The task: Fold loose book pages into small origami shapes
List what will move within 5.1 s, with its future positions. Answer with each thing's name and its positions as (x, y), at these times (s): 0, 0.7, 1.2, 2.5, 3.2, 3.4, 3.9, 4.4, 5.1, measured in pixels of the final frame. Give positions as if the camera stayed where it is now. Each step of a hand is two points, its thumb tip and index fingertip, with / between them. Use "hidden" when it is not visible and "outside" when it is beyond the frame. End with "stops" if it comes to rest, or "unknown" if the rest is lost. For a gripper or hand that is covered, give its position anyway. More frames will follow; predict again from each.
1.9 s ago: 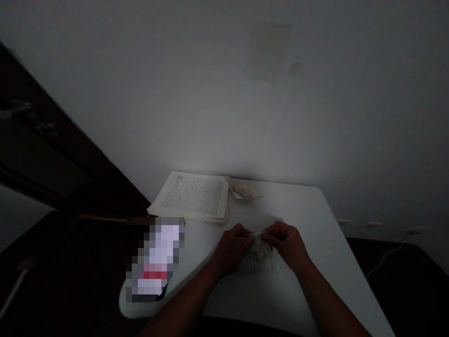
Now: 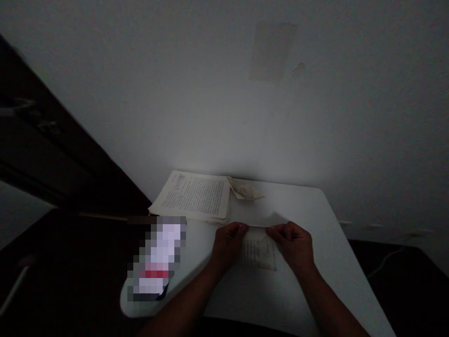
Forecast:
folded printed book page: (257, 248) (270, 249) (275, 264) (248, 236) (260, 244) (259, 243) (259, 243) (262, 249) (262, 249)
left hand: (247, 226)/(248, 234) (244, 235)/(247, 223) (264, 255)/(266, 256) (241, 225)/(242, 233) (256, 250)/(263, 233) (259, 257)/(260, 232) (260, 259)/(259, 230) (267, 268)/(266, 233) unknown
right hand: (269, 231)/(290, 242) (276, 230)/(295, 238) (267, 246)/(280, 243) (262, 246)/(265, 253) (265, 247)/(269, 242) (266, 248)/(275, 238) (264, 249)/(276, 241) (266, 248)/(280, 244) (265, 249)/(281, 245)

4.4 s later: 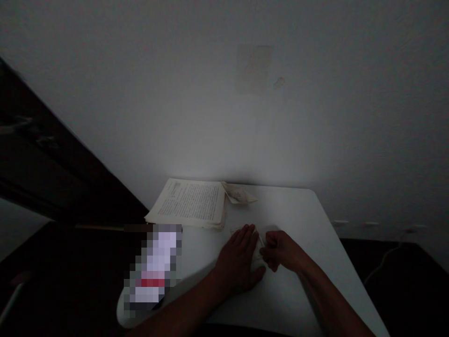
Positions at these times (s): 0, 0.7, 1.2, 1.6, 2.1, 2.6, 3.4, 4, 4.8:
folded printed book page: (256, 252) (256, 253) (257, 252) (256, 252) (256, 252) (256, 252) (256, 251) (248, 254) (246, 250)
right hand: (260, 251)/(273, 246) (259, 252)/(274, 247) (259, 250)/(274, 247) (259, 251)/(274, 247) (260, 250)/(274, 247) (260, 251)/(274, 247) (259, 250)/(274, 248) (258, 262)/(275, 258) (258, 242)/(258, 246)

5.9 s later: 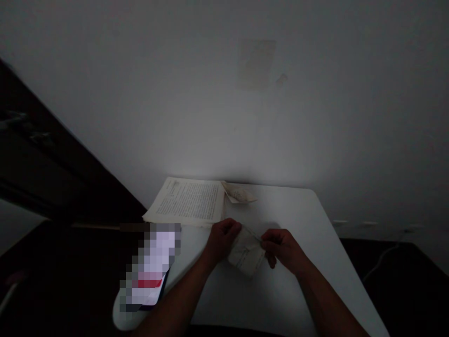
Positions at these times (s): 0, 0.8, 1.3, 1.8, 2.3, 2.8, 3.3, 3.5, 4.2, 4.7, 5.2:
folded printed book page: (247, 251) (248, 235) (248, 235) (249, 229) (251, 222) (251, 222) (250, 223) (249, 223) (245, 230) (246, 239) (247, 240)
left hand: (241, 225)/(236, 234) (246, 231)/(246, 233) (245, 229)/(249, 229) (249, 234)/(252, 244) (251, 239)/(241, 245) (245, 229)/(240, 239) (243, 228)/(234, 215) (244, 231)/(233, 211) (239, 230)/(236, 217) (240, 236)/(241, 222) (239, 237)/(242, 223)
right hand: (261, 244)/(262, 244) (266, 236)/(268, 237) (264, 236)/(266, 237) (267, 234)/(268, 235) (270, 231)/(272, 229) (270, 231)/(271, 230) (267, 232)/(270, 232) (267, 231)/(269, 232) (266, 232)/(262, 232) (264, 238)/(262, 227) (263, 240)/(260, 229)

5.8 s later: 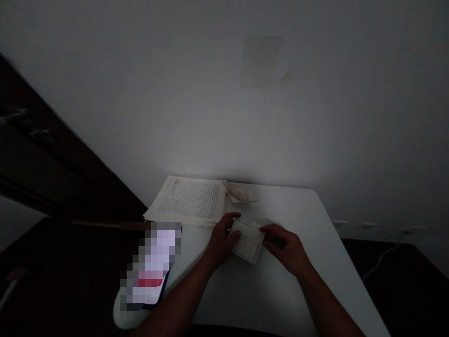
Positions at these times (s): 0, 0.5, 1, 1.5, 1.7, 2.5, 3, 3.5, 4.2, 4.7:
folded printed book page: (247, 240) (247, 237) (250, 230) (251, 232) (249, 234) (251, 242) stops
left hand: (241, 232)/(240, 217) (239, 230)/(237, 214) (241, 250)/(246, 229) (243, 245)/(247, 244) (246, 249)/(248, 248) (236, 233)/(236, 237) (236, 233)/(238, 234) (236, 236)/(239, 236) (249, 239)/(243, 230) (242, 235)/(242, 234)
right hand: (264, 241)/(260, 232) (265, 240)/(261, 232) (269, 233)/(266, 228) (260, 247)/(258, 234) (261, 247)/(253, 239) (263, 234)/(261, 237) (263, 234)/(263, 239) (263, 234)/(262, 239) (257, 236)/(260, 235) (256, 238)/(262, 233)

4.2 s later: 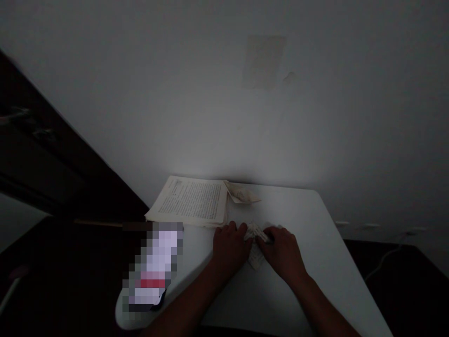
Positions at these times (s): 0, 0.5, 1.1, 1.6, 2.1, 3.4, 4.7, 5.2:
folded printed book page: (255, 243) (254, 245) (254, 245) (255, 245) (254, 248) (260, 242) (259, 245) (264, 241)
left hand: (251, 240)/(245, 231) (244, 235)/(243, 235) (238, 236)/(241, 238) (235, 237)/(239, 237) (235, 242)/(240, 237) (256, 268)/(260, 243) (245, 251)/(255, 239) (233, 251)/(244, 227)
right hand: (259, 237)/(262, 236) (258, 239)/(264, 234) (267, 239)/(267, 229) (276, 241)/(276, 241) (270, 243)/(269, 246) (274, 236)/(276, 236) (269, 246)/(266, 239) (279, 236)/(278, 228)

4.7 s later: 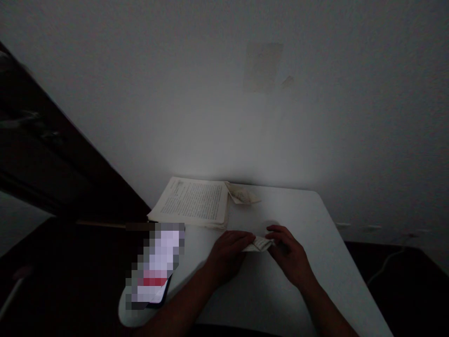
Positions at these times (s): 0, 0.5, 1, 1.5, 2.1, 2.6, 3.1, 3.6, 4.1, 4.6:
left hand: (245, 251)/(255, 239) (234, 251)/(245, 226) (243, 247)/(246, 251) (239, 252)/(253, 246) (240, 248)/(244, 248) (239, 248)/(241, 248) (237, 238)/(236, 242) stops
right hand: (270, 245)/(266, 239) (279, 236)/(279, 228) (273, 236)/(271, 228) (271, 233)/(270, 227) (275, 254)/(268, 249) (270, 252)/(265, 251) (267, 244)/(266, 248) (267, 244)/(265, 238) (266, 244)/(265, 239) (266, 243)/(264, 242)

